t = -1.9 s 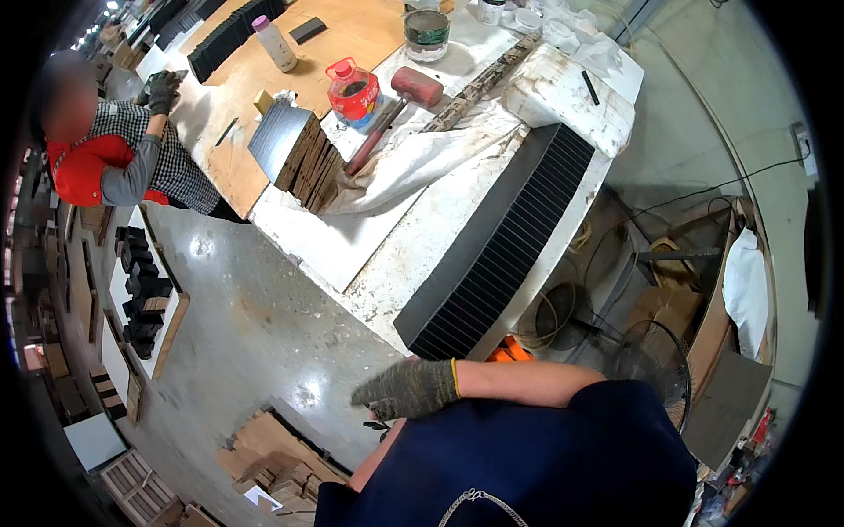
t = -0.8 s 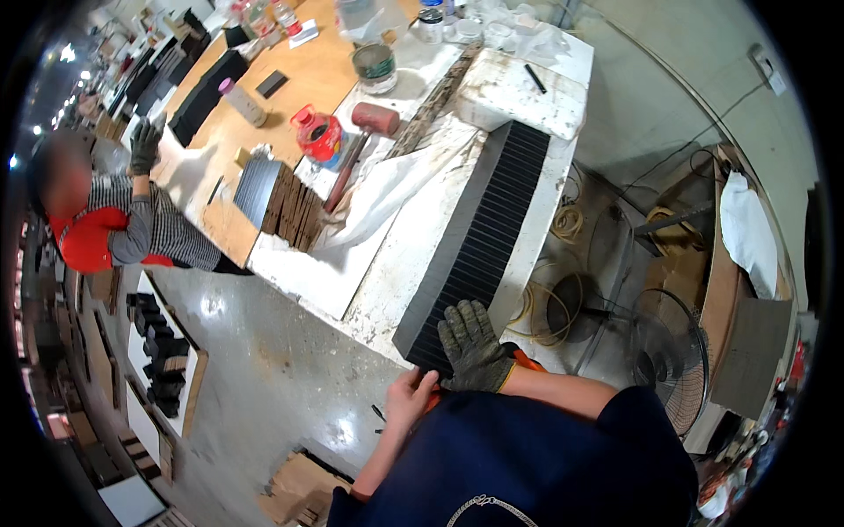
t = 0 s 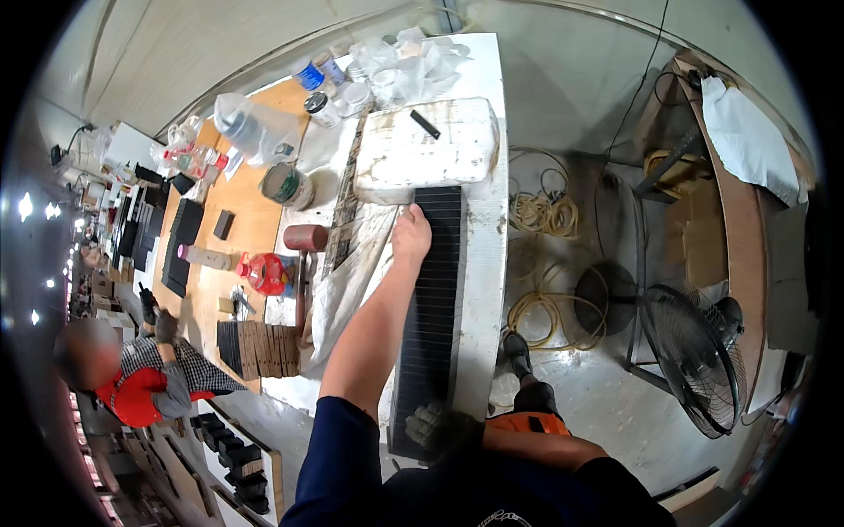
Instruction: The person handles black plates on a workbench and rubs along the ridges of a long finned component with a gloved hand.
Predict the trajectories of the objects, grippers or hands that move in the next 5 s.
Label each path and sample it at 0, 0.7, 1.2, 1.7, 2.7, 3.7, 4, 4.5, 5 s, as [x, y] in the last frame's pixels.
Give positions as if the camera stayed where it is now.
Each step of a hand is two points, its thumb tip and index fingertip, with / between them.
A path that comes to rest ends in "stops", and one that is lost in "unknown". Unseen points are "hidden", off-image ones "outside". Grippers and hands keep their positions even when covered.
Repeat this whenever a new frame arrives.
long row of stacked black plates: [434, 316] [440, 310] [449, 308] [451, 310] [445, 308] [449, 303] [449, 305] stops
left hand: [415, 204]/[414, 216] [413, 345]/[399, 325] [411, 421]/[399, 395] [425, 438]/[396, 413] [429, 440]/[393, 408] [425, 430]/[397, 398] [427, 434]/[398, 400] [393, 403]/[386, 372] [423, 252]/[419, 251]
right hand: [420, 444]/[410, 427] [431, 441]/[415, 423] [437, 444]/[423, 414] [432, 445]/[423, 415] [436, 450]/[455, 399] [439, 440]/[453, 391] [439, 465]/[451, 417] [431, 448]/[424, 411] [436, 429]/[423, 415]

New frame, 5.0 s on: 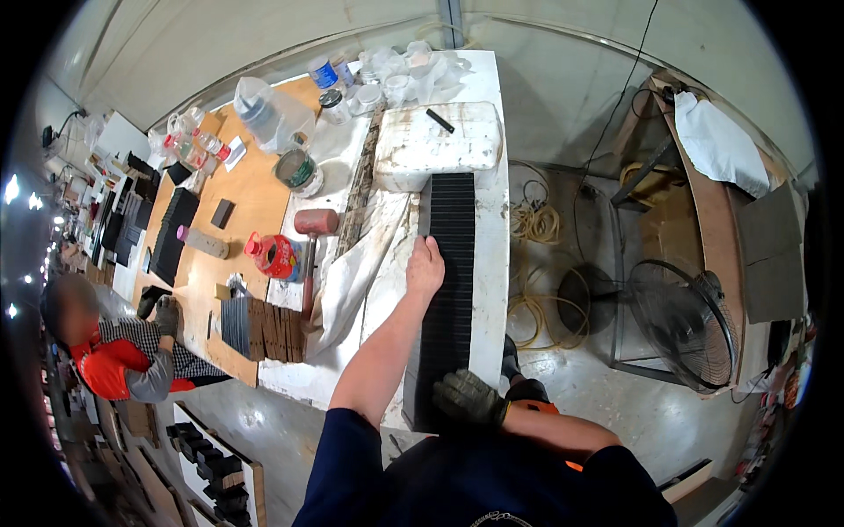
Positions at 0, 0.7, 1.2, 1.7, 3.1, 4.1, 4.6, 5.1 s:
left hand: [432, 237]/[424, 240] [420, 190]/[413, 201] [424, 380]/[401, 344] [434, 424]/[406, 389] [428, 423]/[407, 399] [418, 371]/[404, 354] [425, 248]/[416, 245] [423, 182]/[421, 198]
right hand: [449, 411]/[435, 397] [433, 412]/[431, 406] [446, 428]/[435, 395] [447, 430]/[466, 377] unknown

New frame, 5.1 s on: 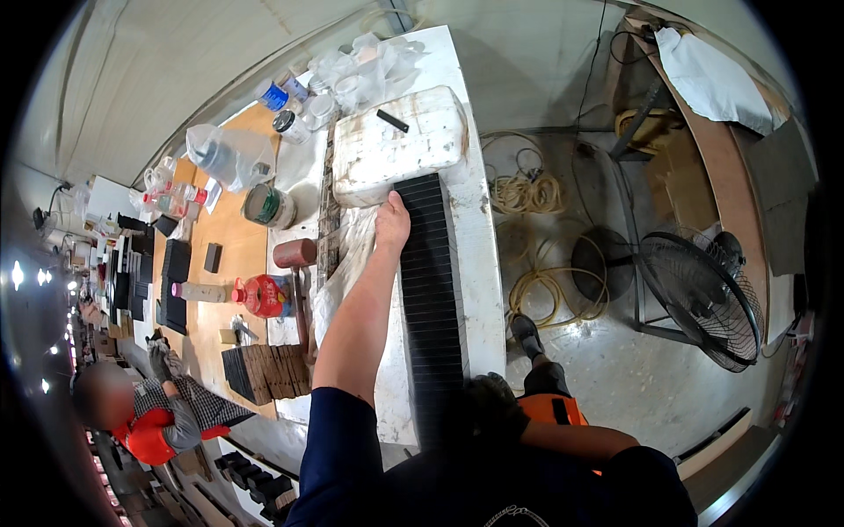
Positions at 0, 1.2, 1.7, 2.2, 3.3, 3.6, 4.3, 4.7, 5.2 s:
left hand: [392, 190]/[397, 204] [434, 446]/[399, 394] [442, 436]/[411, 408] [448, 430]/[408, 397] [443, 437]/[410, 378] [445, 435]/[408, 380] [448, 432]/[409, 393] [449, 434]/[413, 392] [438, 433]/[412, 409]
right hand: [469, 418]/[467, 391] [470, 415]/[468, 382] [467, 420]/[473, 381] [467, 417]/[471, 380] [462, 440]/[466, 370] [462, 441]/[468, 370] [456, 446]/[466, 387] [454, 450]/[465, 391] [466, 445]/[473, 398]

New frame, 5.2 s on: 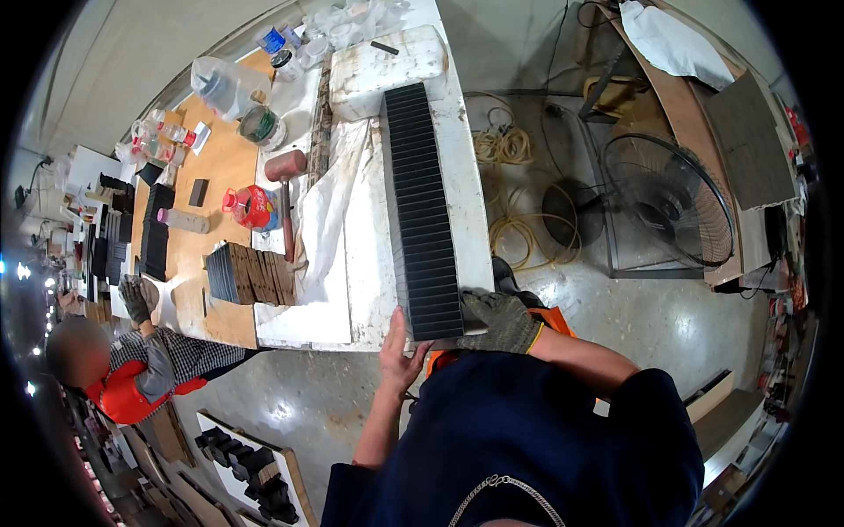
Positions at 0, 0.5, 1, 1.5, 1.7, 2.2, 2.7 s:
left hand: [428, 342]/[400, 310] [429, 339]/[405, 311] [447, 364]/[392, 304] [445, 354]/[392, 286] [445, 352]/[391, 286] [443, 354]/[384, 297] [409, 358]/[417, 357]
right hand: [460, 344]/[462, 293] [464, 345]/[462, 304] [468, 342]/[467, 278] [460, 341]/[459, 277] [459, 341]/[459, 277] [463, 330]/[463, 271] [468, 112]/[470, 95]

